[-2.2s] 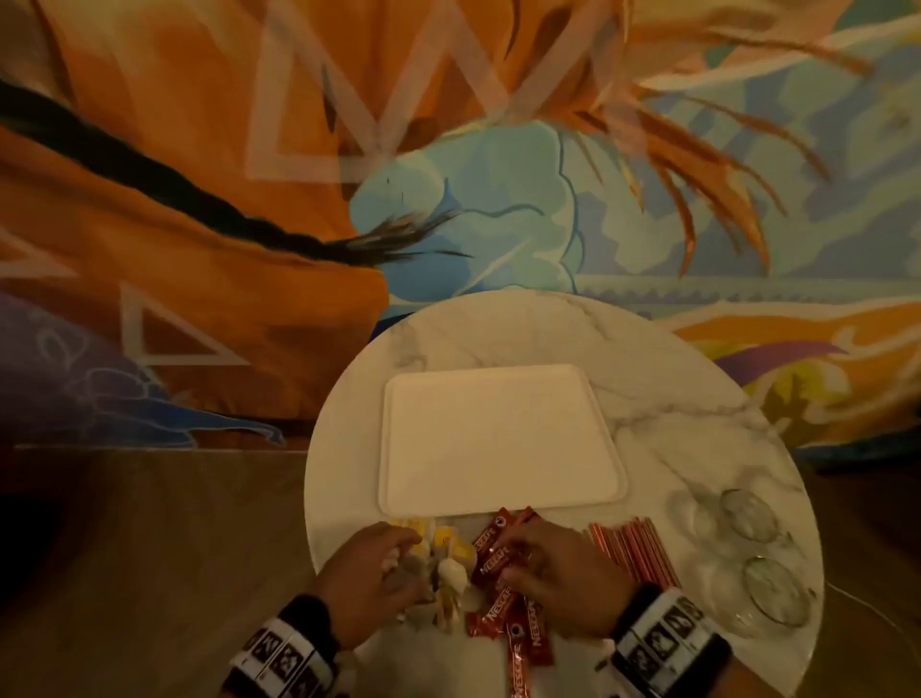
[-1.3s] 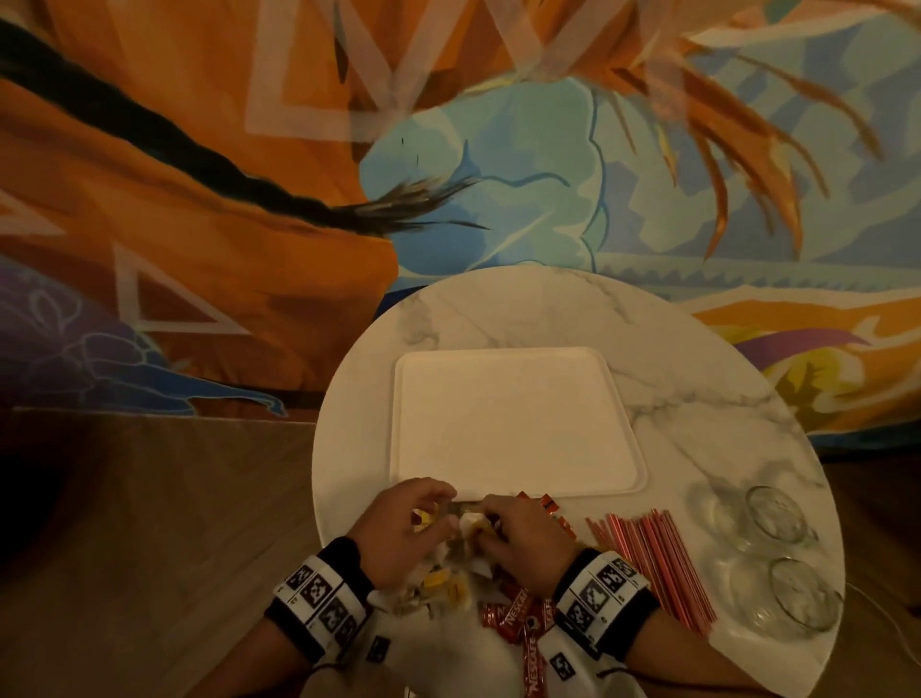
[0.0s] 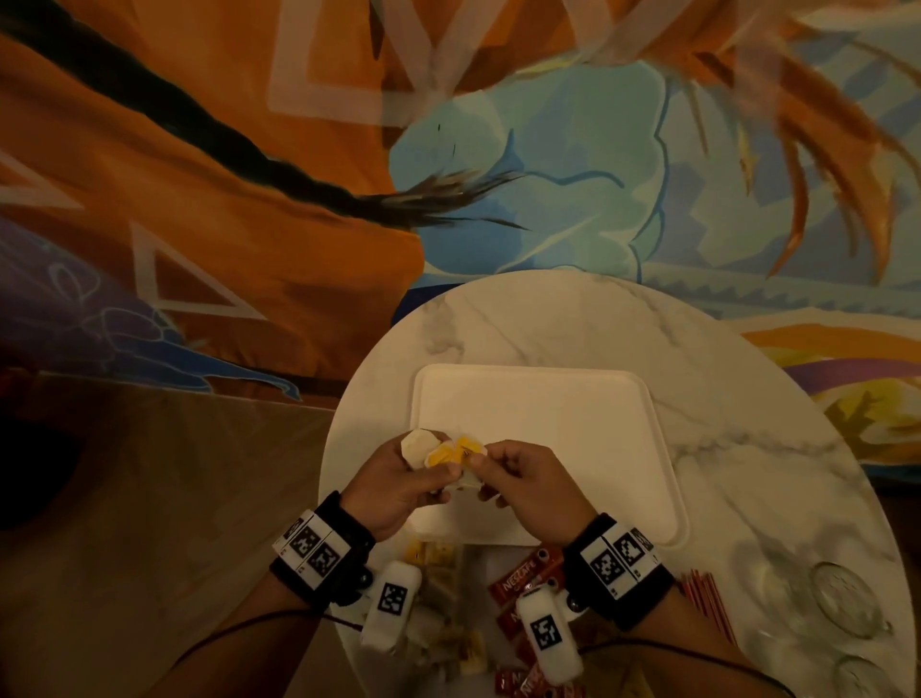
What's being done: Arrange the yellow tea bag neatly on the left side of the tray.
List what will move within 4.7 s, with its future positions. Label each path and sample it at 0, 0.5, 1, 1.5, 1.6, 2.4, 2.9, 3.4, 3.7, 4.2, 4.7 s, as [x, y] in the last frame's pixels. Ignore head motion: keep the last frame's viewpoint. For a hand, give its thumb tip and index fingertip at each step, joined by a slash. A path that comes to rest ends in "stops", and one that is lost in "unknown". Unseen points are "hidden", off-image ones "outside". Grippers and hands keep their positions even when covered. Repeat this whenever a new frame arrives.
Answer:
yellow-tagged tea bag: [469, 450] [453, 380] [430, 375] [430, 370] stops
yellow-tagged tea bag: [443, 456] [412, 406] [402, 381] [411, 381] [415, 380] [461, 370] [449, 373] stops
white-faced tea bag: [419, 446] [391, 399] [383, 373] [391, 371] [395, 371] [409, 372] [421, 373] [433, 371] [451, 372] [444, 394] [460, 372]
left hand: [464, 470]/[453, 447] [421, 418]/[420, 398] [408, 388]/[409, 374] [414, 395]/[413, 377] [416, 394]/[414, 378] [420, 386]/[420, 383] [421, 390]/[419, 386] [435, 393]/[433, 384] [436, 386]/[433, 380] [446, 399]/[448, 391] [443, 392]/[446, 379]
right hand: [474, 457]/[470, 468] [457, 387]/[457, 392] [434, 374]/[439, 378] [431, 367]/[445, 364] [432, 361]/[440, 365] [464, 370]/[467, 376] [453, 374]/[463, 370] [445, 380]/[445, 388] [457, 386]/[462, 388] [460, 396]/[443, 390] [465, 386]/[469, 387]

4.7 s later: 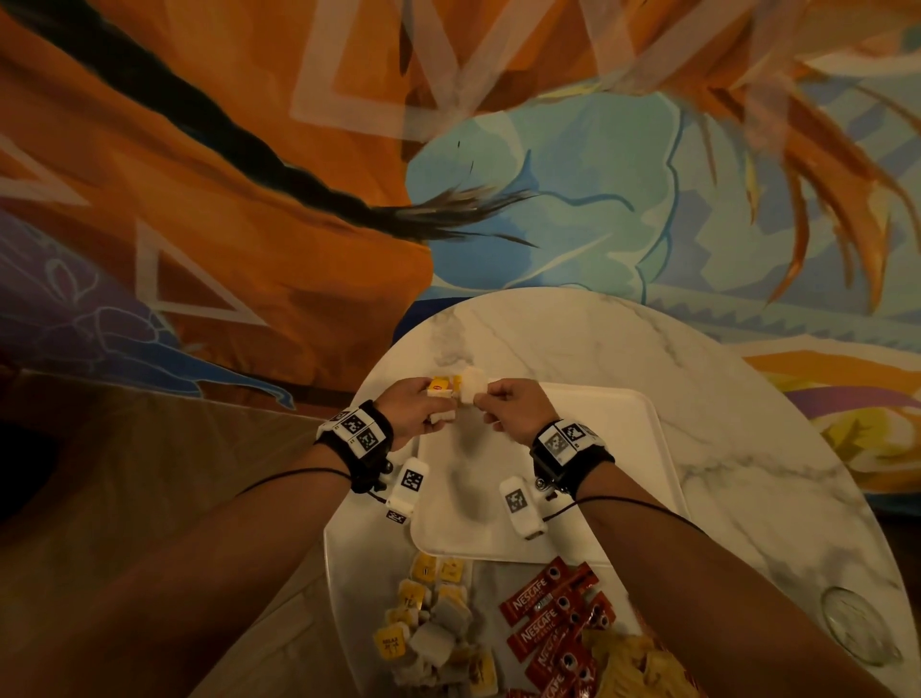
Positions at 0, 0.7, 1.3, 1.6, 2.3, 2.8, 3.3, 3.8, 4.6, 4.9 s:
yellow-tagged tea bag: hidden hidden hidden hidden [403, 392] [425, 393] [436, 397] [447, 402] [461, 401] [458, 402]
left hand: [455, 404]/[459, 391] [430, 415]/[439, 393] [443, 404]/[445, 396] [443, 400]/[446, 392] [395, 386]/[410, 393] [421, 405]/[431, 399] [430, 381]/[443, 403] [447, 406]/[445, 407] [422, 413]/[425, 393] [430, 426]/[428, 393]
right hand: [477, 398]/[481, 400] [481, 392]/[496, 393] [456, 392]/[456, 402] [452, 397]/[454, 407] [443, 408]/[447, 406] [436, 397]/[436, 398] [451, 401]/[459, 403] [461, 407]/[453, 412] [472, 407]/[473, 405] [463, 393]/[475, 403]

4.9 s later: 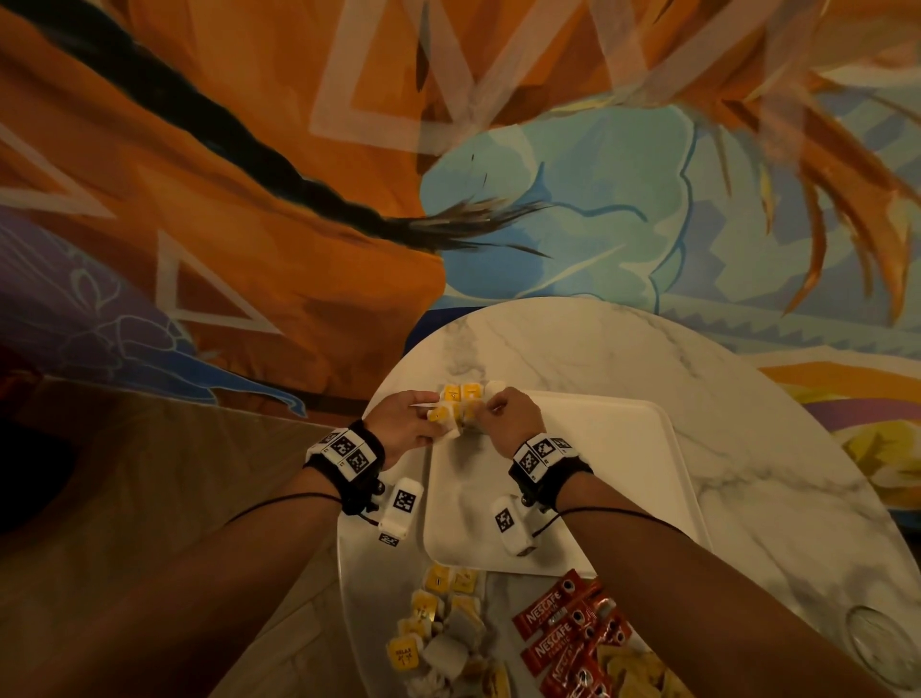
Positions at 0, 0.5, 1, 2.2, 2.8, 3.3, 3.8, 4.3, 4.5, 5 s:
yellow-tagged tea bag: [442, 416] [466, 428] [500, 411] stops
bunch of tea bags: hidden hidden hidden hidden [445, 659] [464, 622] [482, 583] [465, 563] [454, 554] [444, 570]
left hand: [443, 435]/[441, 402] [464, 448]/[474, 429] [462, 436]/[462, 422] [469, 557]/[471, 518] [449, 697]/[464, 618] [467, 644]/[463, 622] [511, 633]/[512, 557] [472, 600]/[479, 581] [457, 590]/[474, 572] [479, 527]/[474, 562]
right hand: [476, 403]/[488, 412] [469, 425]/[470, 433] [504, 420]/[506, 419] [491, 505]/[489, 492] [463, 679]/[470, 618] [470, 648]/[473, 628] [493, 591]/[487, 582] [484, 593]/[488, 571] [475, 640]/[475, 610] [487, 611]/[479, 605]

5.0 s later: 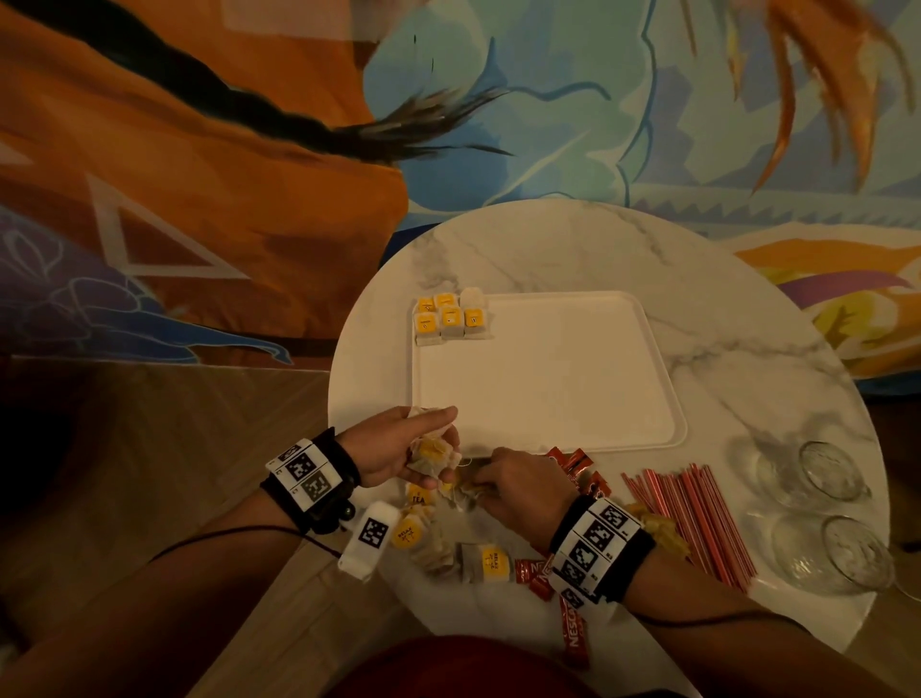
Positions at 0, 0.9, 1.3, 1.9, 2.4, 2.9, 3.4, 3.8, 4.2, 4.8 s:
yellow-tagged tea bag: hidden [453, 413] [457, 383] [442, 337] [427, 341] hidden hidden hidden [427, 338] [427, 338]
yellow-tagged tea bag: hidden hidden hidden hidden hidden [413, 348] [436, 332] [449, 327] [461, 326] [446, 332]
bunch of tea bags: [432, 455] [437, 395] [426, 385] [399, 359] [390, 360] [398, 362] [404, 360] [412, 353] [404, 359] [405, 351]
left hand: [461, 413]/[460, 445] [470, 394]/[475, 408] [456, 383]/[455, 390] [422, 343]/[426, 349] [397, 363]/[405, 346] [406, 365]/[419, 341] [420, 331]/[428, 330] [431, 329]/[435, 330] [418, 341]/[424, 336] [416, 351]/[423, 334]
right hand: [478, 489]/[471, 487] [468, 423]/[466, 409] [472, 386]/[467, 381] [448, 337]/[455, 340] [432, 342]/[440, 349] [420, 348]/[415, 344] [451, 331]/[449, 318] [464, 329]/[448, 325] [471, 318]/[462, 317] [451, 330]/[451, 330]

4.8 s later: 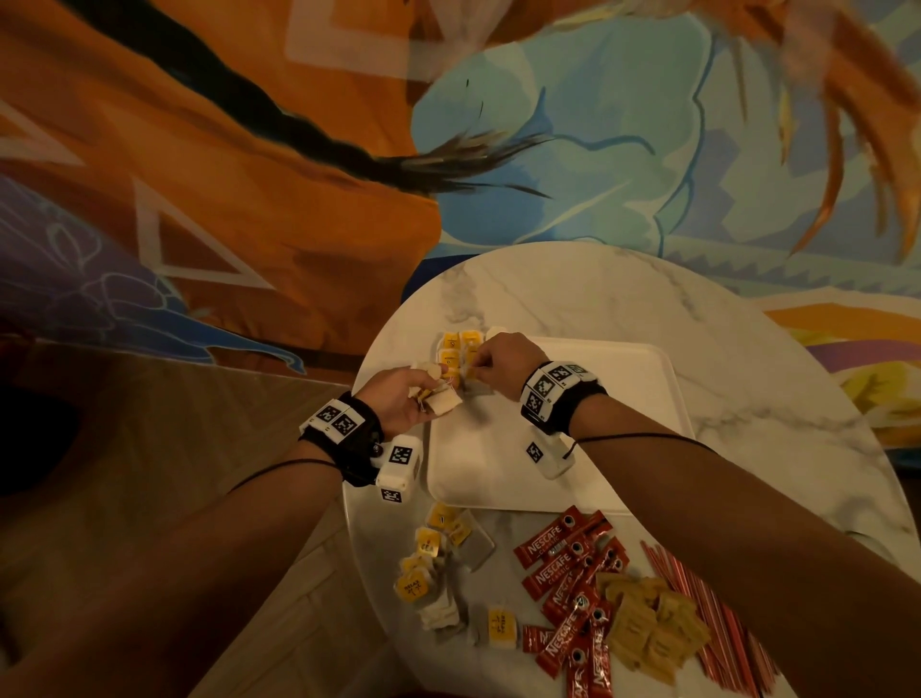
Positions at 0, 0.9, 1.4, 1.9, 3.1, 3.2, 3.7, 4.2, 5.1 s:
yellow-tagged tea bag: [443, 400] [457, 392] [496, 358] [502, 385] [502, 382] stops
bunch of tea bags: [427, 389] [435, 380] [438, 380] [433, 386] [425, 392] [428, 392] [430, 394] [429, 390] [400, 384]
left hand: [438, 390]/[447, 373] [453, 374]/[464, 362] [459, 372]/[469, 366] [448, 360]/[460, 373] [438, 384]/[449, 374] [438, 386]/[453, 375] [444, 387]/[450, 376] [444, 386]/[450, 373] [412, 368]/[418, 374]
right hand: [475, 370]/[475, 370] [473, 386]/[466, 382] [503, 354]/[503, 358] [501, 376]/[506, 376] [511, 377]/[503, 376] [509, 389]/[499, 383] [496, 392]/[498, 385] [479, 387]/[490, 380] [452, 402]/[457, 414]

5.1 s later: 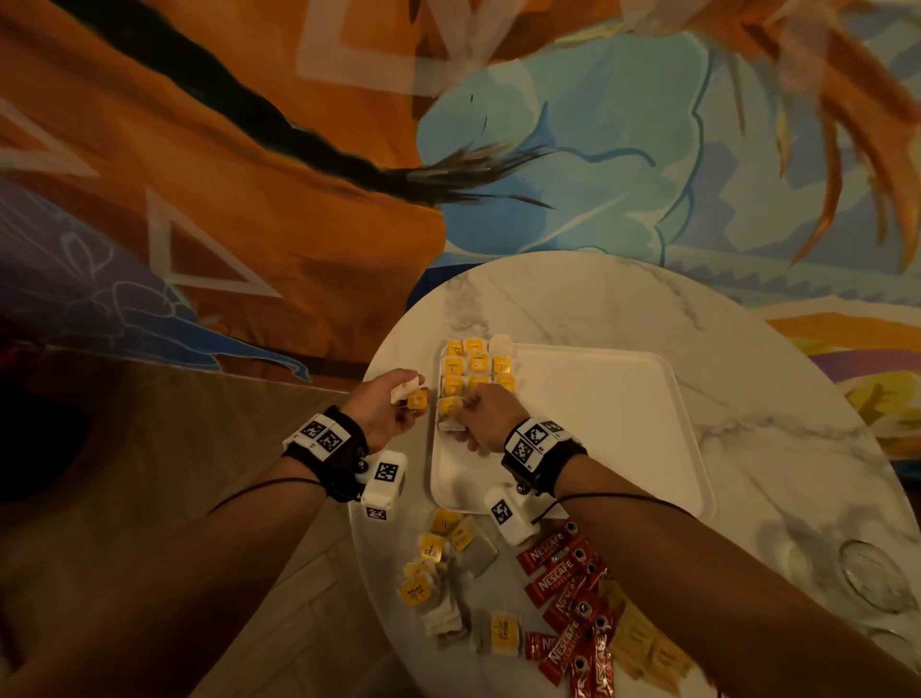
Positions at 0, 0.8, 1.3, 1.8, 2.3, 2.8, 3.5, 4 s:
yellow-tagged tea bag: [416, 400] [437, 401] [439, 402] [441, 406] [465, 408] [472, 421] [481, 409] [480, 403]
bunch of tea bags: [404, 390] [426, 392] [431, 397] [436, 395] [442, 394] [447, 392] [454, 384] [449, 382]
left hand: [416, 375]/[422, 380] [432, 385]/[458, 386] [440, 384]/[466, 388] [445, 387]/[451, 387] [468, 387]/[484, 398] [475, 417]/[466, 401] [479, 394]/[487, 384] [474, 380]/[485, 378]
right hand: [456, 409]/[461, 421] [447, 409]/[450, 417] [445, 419]/[455, 415] [473, 396]/[477, 399] [493, 372]/[487, 375] [503, 378]/[492, 363] [498, 385]/[490, 375] [492, 387]/[483, 381]

